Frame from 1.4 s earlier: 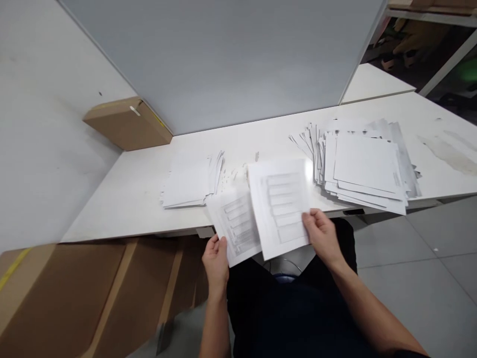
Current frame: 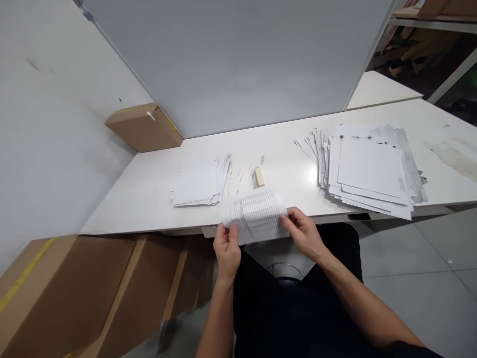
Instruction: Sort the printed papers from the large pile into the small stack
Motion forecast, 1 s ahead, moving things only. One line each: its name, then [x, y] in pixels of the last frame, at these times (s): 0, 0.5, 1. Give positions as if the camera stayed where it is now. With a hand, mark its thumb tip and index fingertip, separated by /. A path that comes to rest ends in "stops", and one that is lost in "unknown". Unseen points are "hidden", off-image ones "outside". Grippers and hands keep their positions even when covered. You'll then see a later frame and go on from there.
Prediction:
printed paper sheet with table: [256, 218] [264, 182] [265, 199]
left hand: [236, 226]/[236, 223] [241, 194]/[239, 186] [245, 196]/[245, 190]
right hand: [283, 218]/[281, 221] [289, 192]/[287, 188] [283, 196]/[283, 191]

